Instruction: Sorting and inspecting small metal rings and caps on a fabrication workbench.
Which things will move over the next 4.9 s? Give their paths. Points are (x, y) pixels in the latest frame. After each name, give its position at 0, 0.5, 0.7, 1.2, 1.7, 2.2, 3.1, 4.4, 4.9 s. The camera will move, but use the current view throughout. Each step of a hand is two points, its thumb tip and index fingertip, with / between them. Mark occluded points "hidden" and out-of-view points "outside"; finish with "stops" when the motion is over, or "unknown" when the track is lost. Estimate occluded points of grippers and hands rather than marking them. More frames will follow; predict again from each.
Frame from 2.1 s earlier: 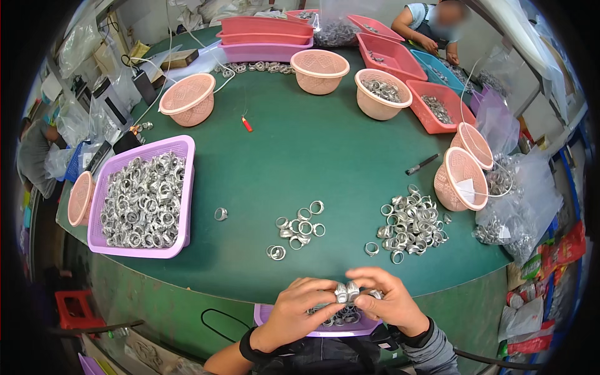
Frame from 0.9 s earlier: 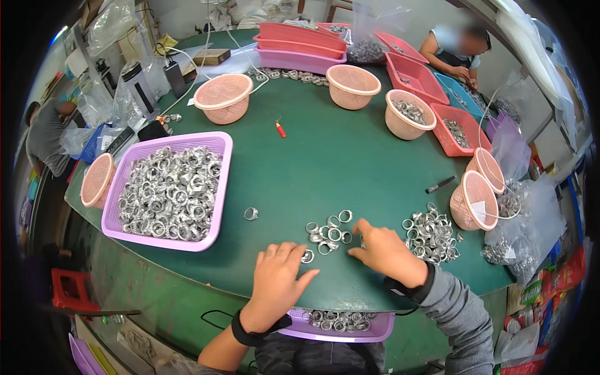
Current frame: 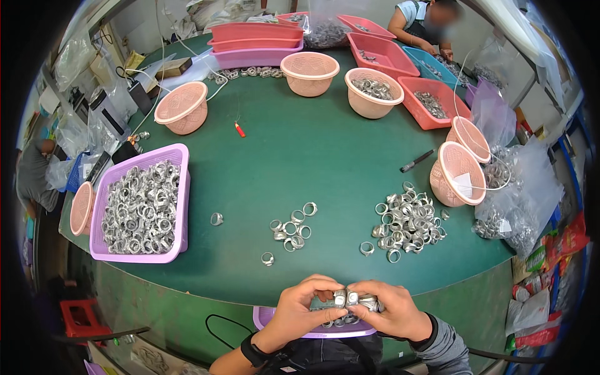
silver ring: (339, 299) (344, 302) (345, 302) (365, 313) hidden hidden hidden hidden hidden
silver ring: (352, 298) (354, 305) (355, 305) (375, 311) hidden hidden hidden hidden hidden
silver ring: (268, 259) (268, 259) (268, 259) (268, 259) (268, 259) (272, 266) (266, 264) (267, 273) (270, 277)
left hand: (342, 314)/(341, 286) (347, 319)/(346, 290) (347, 318)/(345, 291) (368, 320)/(370, 297) (284, 278)/(278, 260) (281, 275)/(274, 259) (274, 282)/(269, 276) (273, 280)/(267, 265) (273, 285)/(268, 271)
right hand: (350, 310)/(350, 289) (356, 314)/(356, 294) (358, 315)/(357, 291) (383, 286)/(352, 294) (353, 265)/(350, 254) (319, 237)/(312, 222) (394, 165)/(391, 160) (318, 222)/(307, 208) (337, 246)/(330, 235)

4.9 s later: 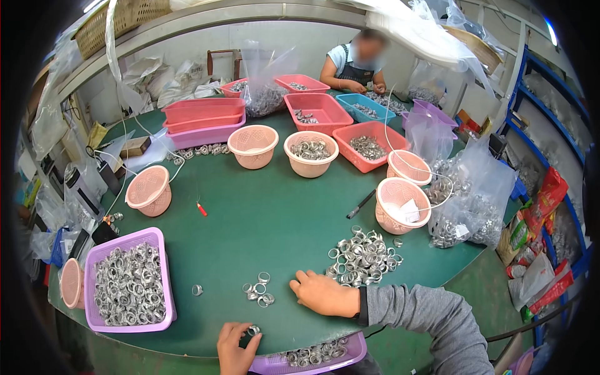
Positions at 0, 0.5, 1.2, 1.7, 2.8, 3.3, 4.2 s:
silver ring: (253, 331) (307, 321) (321, 325) (324, 334) hidden hidden hidden
silver ring: hidden (323, 318) (331, 321) (332, 329) hidden hidden hidden
silver ring: hidden hidden hidden (257, 301) (284, 328) (306, 339) (308, 341)
silver ring: hidden hidden hidden (264, 298) (310, 324) (313, 332) (321, 338)
left hand: (258, 338)/(251, 327) (312, 330)/(300, 313) (326, 334)/(317, 318) (340, 338)/(331, 320) (290, 334)/(284, 324) (308, 346)/(306, 333) (308, 352)/(295, 343)
right hand: (305, 295)/(297, 287) (328, 329)/(322, 306) (334, 332)/(332, 312) (348, 310)/(329, 313) (323, 329)/(311, 315) (320, 343)/(313, 321) (324, 351)/(323, 328)

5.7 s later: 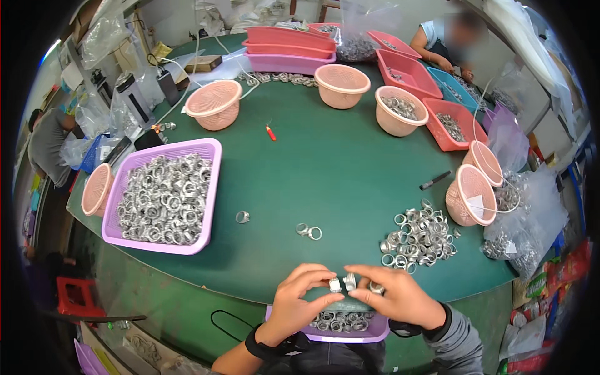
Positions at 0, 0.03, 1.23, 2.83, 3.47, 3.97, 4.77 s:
silver ring: (350, 281) (354, 285) (348, 249) hidden hidden hidden hidden
silver ring: (302, 229) (302, 229) (298, 232) (334, 292) hidden hidden hidden
silver ring: (315, 233) (315, 233) (315, 233) (374, 294) (407, 249) hidden hidden
left hand: (337, 293)/(333, 270) (340, 296)/(337, 274) (297, 240)/(300, 225) (341, 304)/(344, 281) (329, 301)/(333, 294) (300, 292)/(304, 285) (402, 277)/(423, 249)
right hand: (352, 287)/(347, 262) (356, 294)/(351, 268) (336, 257)/(341, 248) (380, 300)/(360, 284) (408, 250)/(410, 237) (453, 251)/(462, 235) (412, 270)/(439, 220)

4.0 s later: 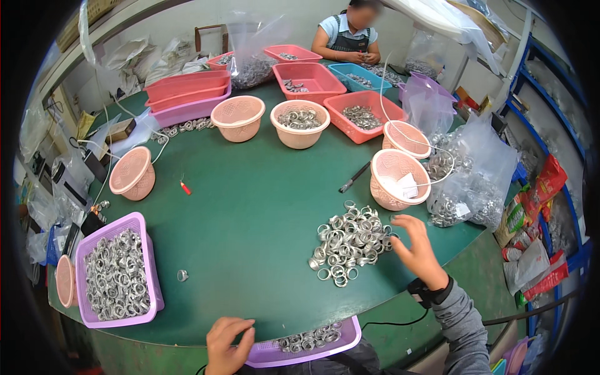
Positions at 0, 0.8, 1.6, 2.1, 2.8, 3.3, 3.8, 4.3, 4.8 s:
pile of silver rings: (352, 242) (358, 237) (324, 244) (320, 239) (299, 245) (295, 247) (286, 256) stops
left hand: (248, 331)/(247, 323) (349, 283)/(362, 250) (310, 292)/(318, 255) (327, 284)/(342, 253) (288, 306)/(300, 273) (283, 298)/(293, 268) (270, 249)/(272, 231) outside/(248, 365) (251, 370)/(253, 363)
right hand: (392, 241)/(395, 224) (361, 272)/(369, 216) (359, 277)/(356, 229) (357, 242)/(354, 228) (353, 280)/(349, 249) (340, 223)/(344, 208) (298, 229)/(298, 214) (415, 368)/(410, 373) (409, 358)/(404, 363)

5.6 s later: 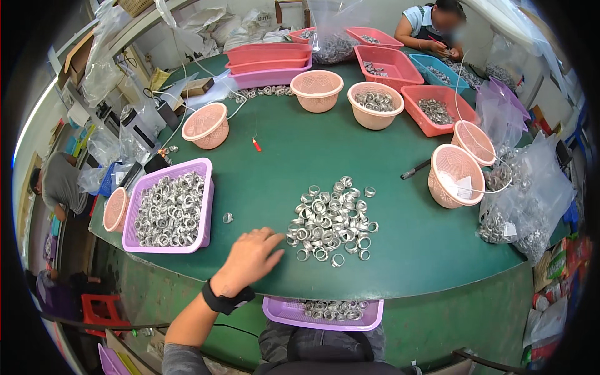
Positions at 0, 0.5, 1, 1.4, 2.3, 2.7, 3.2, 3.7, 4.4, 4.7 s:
silver ring: hidden hidden hidden hidden (304, 247) (323, 289) (332, 275) (333, 281) (303, 278) (322, 280)
silver ring: hidden hidden hidden (391, 215) (402, 288) (352, 293) (353, 273) (344, 280) (379, 272) (349, 282)
left hand: (279, 254)/(280, 237) (298, 246)/(302, 222) (308, 243)/(314, 219) (311, 208)/(315, 191) (309, 262)/(315, 240) (327, 294)/(325, 284) (329, 285)/(323, 271) (334, 292)/(326, 277) (302, 288)/(303, 278) (313, 296)/(319, 288)
right hand: (417, 372)/outside (422, 355)/(417, 359) (428, 350)/(424, 357) (389, 227)/(393, 221) (405, 290)/(403, 279) (353, 299)/(348, 288) (352, 284)/(352, 262) (337, 292)/(344, 267) (372, 282)/(381, 265) (359, 287)/(367, 272)

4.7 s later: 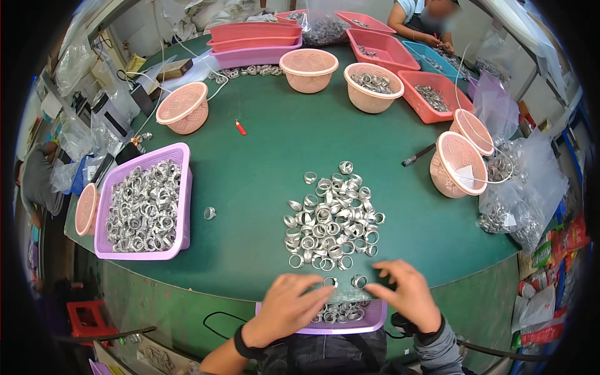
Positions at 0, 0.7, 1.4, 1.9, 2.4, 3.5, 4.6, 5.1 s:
silver ring: hidden hidden hidden (336, 273) (344, 286) hidden hidden hidden
silver ring: hidden hidden hidden hidden hidden hidden (333, 251) (327, 286)
silver ring: hidden hidden hidden hidden hidden hidden (372, 254) (359, 284)
left hand: (320, 300)/(327, 291) (330, 295)/(326, 280) (332, 319)/(331, 306) (332, 291)/(327, 283) (339, 299)/(336, 289) (337, 307)/(334, 292) (342, 280)/(331, 273) (327, 299)/(321, 292)
right hand: (370, 287)/(378, 270) (361, 289)/(365, 273) (360, 309)/(360, 292) (362, 315)/(364, 310) (365, 311)/(370, 306) (354, 289)/(357, 279) (371, 274)/(373, 257) (361, 294)/(363, 280)

